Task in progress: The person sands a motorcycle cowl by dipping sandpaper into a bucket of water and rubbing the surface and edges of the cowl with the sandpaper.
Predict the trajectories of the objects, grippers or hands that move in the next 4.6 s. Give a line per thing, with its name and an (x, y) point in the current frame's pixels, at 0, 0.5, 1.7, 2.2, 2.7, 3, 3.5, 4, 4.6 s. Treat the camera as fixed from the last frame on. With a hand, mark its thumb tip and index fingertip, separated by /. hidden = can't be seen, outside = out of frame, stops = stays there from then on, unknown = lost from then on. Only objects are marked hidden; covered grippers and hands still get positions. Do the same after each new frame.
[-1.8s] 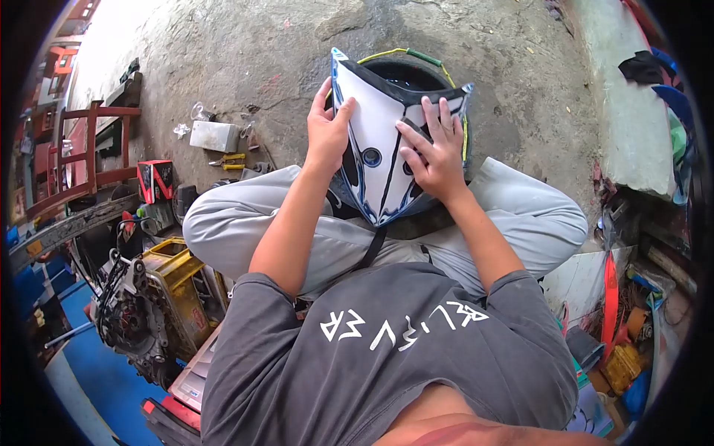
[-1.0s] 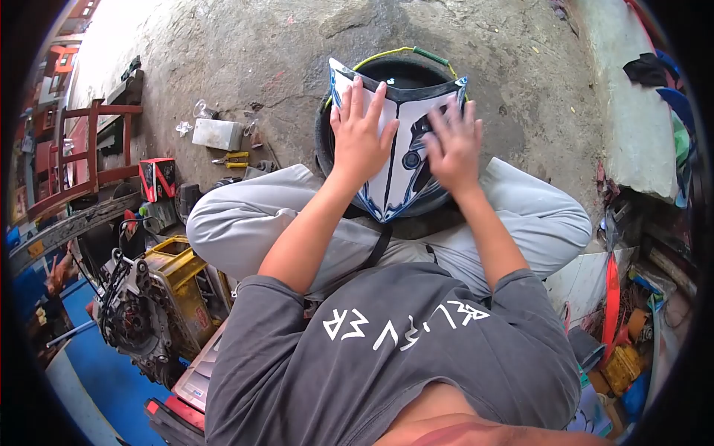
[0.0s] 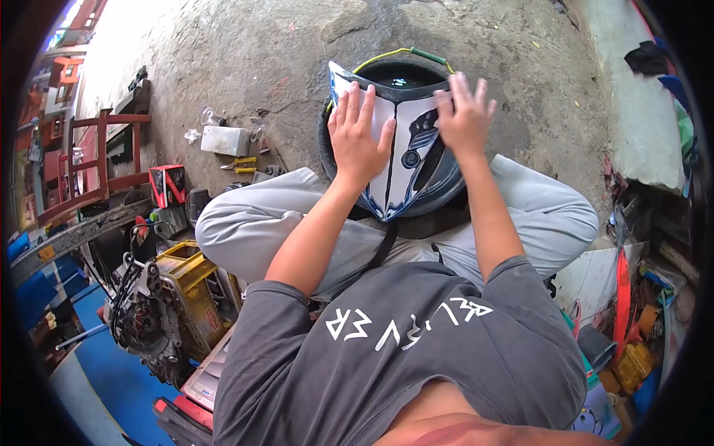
left hand: (390, 121)/(372, 89) (371, 117)/(353, 92) (376, 116)/(355, 92) (376, 118)/(353, 92) (376, 118)/(354, 91) (375, 118)/(351, 92) (375, 117)/(353, 91) (375, 116)/(355, 89) (362, 112)/(355, 90)
right hand: (435, 95)/(451, 78) (406, 111)/(410, 86) (388, 101)/(369, 85) (399, 109)/(377, 93) (359, 79)/(347, 70) (386, 100)/(368, 83) (402, 118)/(402, 92) (451, 102)/(454, 82) (411, 126)/(402, 104)

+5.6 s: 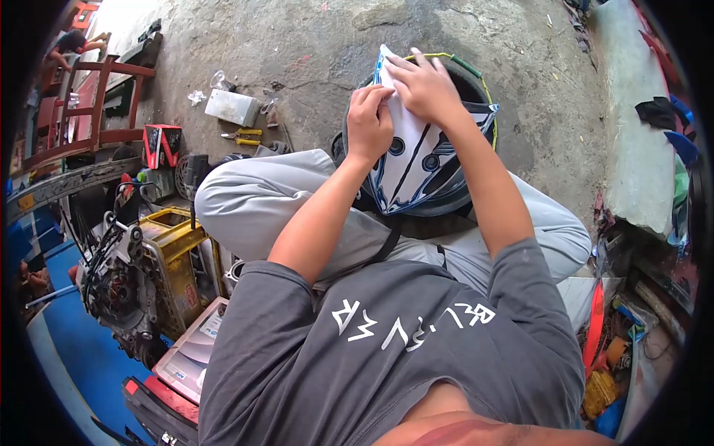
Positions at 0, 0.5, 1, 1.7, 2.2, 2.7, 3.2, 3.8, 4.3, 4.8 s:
left hand: (383, 100)/(390, 91) (387, 103)/(394, 93) (388, 104)/(395, 94) (392, 104)/(396, 92) (395, 105)/(397, 93) (405, 110)/(395, 94) (427, 140)/(406, 107) (423, 116)/(384, 86) (416, 129)/(376, 99) (417, 154)/(419, 108)
right hand: (398, 83)/(389, 63) (408, 100)/(405, 73) (403, 85)/(400, 61) (473, 109)/(482, 93) (480, 105)/(488, 90) (463, 142)/(466, 122) (465, 162)/(470, 148) (468, 149)/(472, 136) (478, 147)/(480, 133) (442, 161)/(443, 143)

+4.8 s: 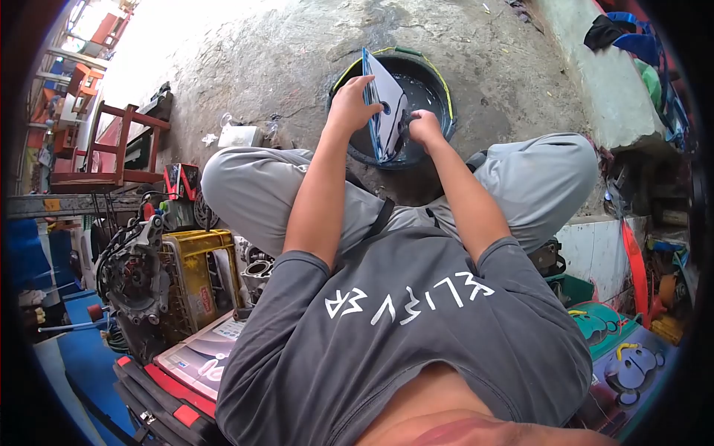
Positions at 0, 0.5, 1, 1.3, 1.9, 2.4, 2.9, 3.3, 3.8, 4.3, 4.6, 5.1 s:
white and blue motorcycle cowl: (386, 108) (386, 104) (388, 100) (380, 95) (386, 99) (389, 101) (389, 99) (388, 97) stops
small dark piece of sandpaper: (409, 118) (418, 96) (426, 101) (431, 105) (424, 87) (431, 83) (428, 83) (427, 96) (429, 90) (430, 88) (421, 120) (420, 120)
left hand: (381, 109)/(371, 76) (387, 116)/(380, 80) (379, 106)/(382, 75) (348, 89)/(362, 61) (361, 91)/(375, 75) (364, 92)/(380, 78) (363, 93)/(376, 82) (365, 91)/(378, 82) stops
right hand: (413, 125)/(411, 114) (418, 90)/(413, 83) (426, 109)/(421, 105) (430, 105)/(425, 101) (426, 84)/(422, 77) (431, 79)/(428, 72) (432, 81)/(428, 74) (431, 92)/(429, 86) (430, 88)/(427, 82) (431, 82)/(429, 77) (424, 110)/(421, 107) (423, 109)/(421, 106)

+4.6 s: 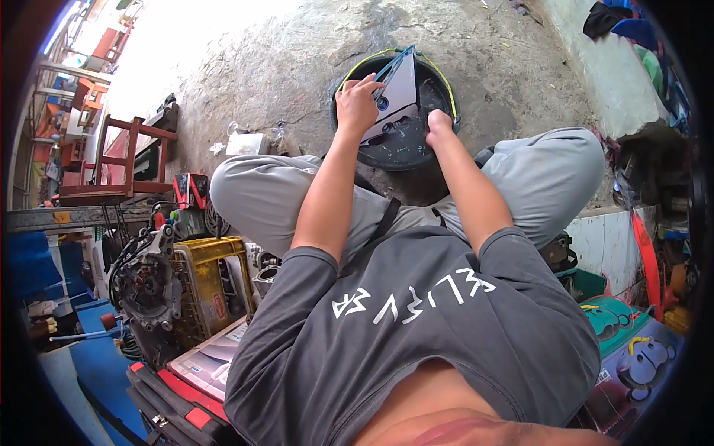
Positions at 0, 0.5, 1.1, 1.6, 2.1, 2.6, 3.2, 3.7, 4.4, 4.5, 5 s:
small dark piece of sandpaper: (425, 119) (424, 120) (425, 102) (418, 90) (418, 98) (415, 112) (411, 95) (412, 90) (429, 97) hidden hidden
left hand: (370, 97)/(382, 87) (371, 96)/(383, 87) (370, 96)/(381, 87) (369, 97)/(373, 83) (372, 98)/(375, 81) (374, 98)/(376, 82) (382, 103)/(385, 97) (383, 108)/(387, 101) (386, 105)/(390, 98) (386, 105)/(389, 98) (393, 118)/(394, 97)
right hand: (428, 110)/(425, 107) (426, 108)/(424, 106) (426, 97)/(425, 96) (421, 85)/(414, 82) (420, 92)/(411, 88) (416, 102)/(410, 100) (415, 91)/(407, 88) (416, 84)/(409, 82) (429, 93)/(426, 90) (423, 111)/(420, 110) (425, 112)/(420, 110)

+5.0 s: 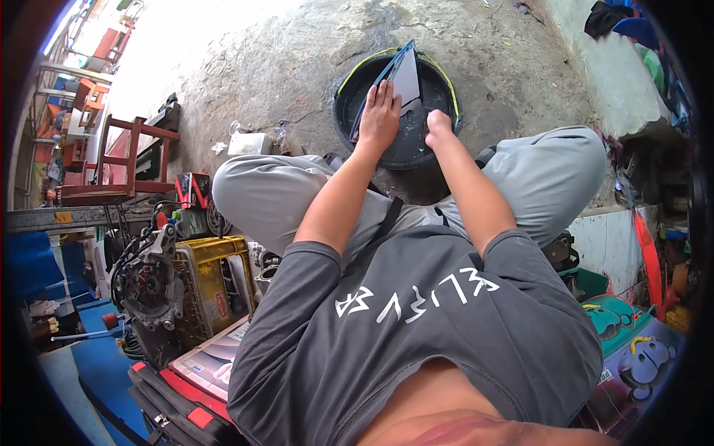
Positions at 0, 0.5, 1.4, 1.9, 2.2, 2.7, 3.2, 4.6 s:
small dark piece of sandpaper: hidden hidden hidden hidden (429, 94) (431, 101) (433, 110) hidden
right hand: (427, 111)/(423, 109) (431, 105)/(427, 106) (428, 106)/(424, 107) (427, 113)/(425, 112) (430, 93)/(427, 92) (429, 94)/(427, 94) (433, 102)/(430, 101) (432, 105)/(430, 105)

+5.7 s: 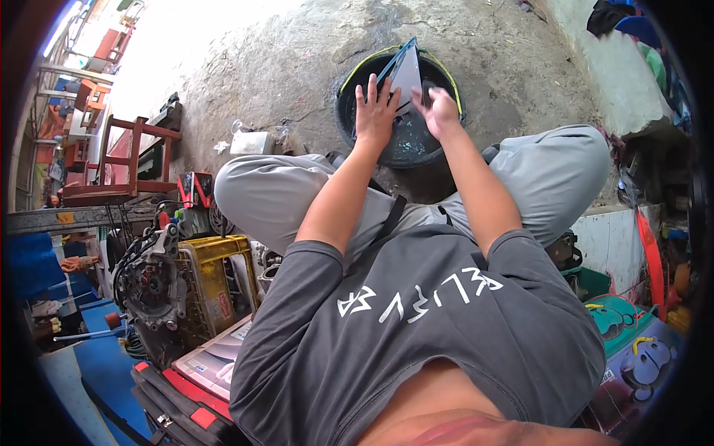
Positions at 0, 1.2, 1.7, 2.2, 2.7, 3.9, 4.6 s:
white and blue motorcycle cowl: (403, 85) (402, 85) (402, 85) (403, 85) hidden (375, 76) (365, 93)
small dark piece of sandpaper: (427, 95) hidden hidden hidden hidden (437, 101) (406, 118)
right hand: (430, 87)/(423, 86) (433, 105)/(431, 104) (429, 108)/(424, 108) (432, 107)/(428, 106) (434, 103)/(432, 103) (434, 96)/(433, 97) (408, 109)/(403, 109)

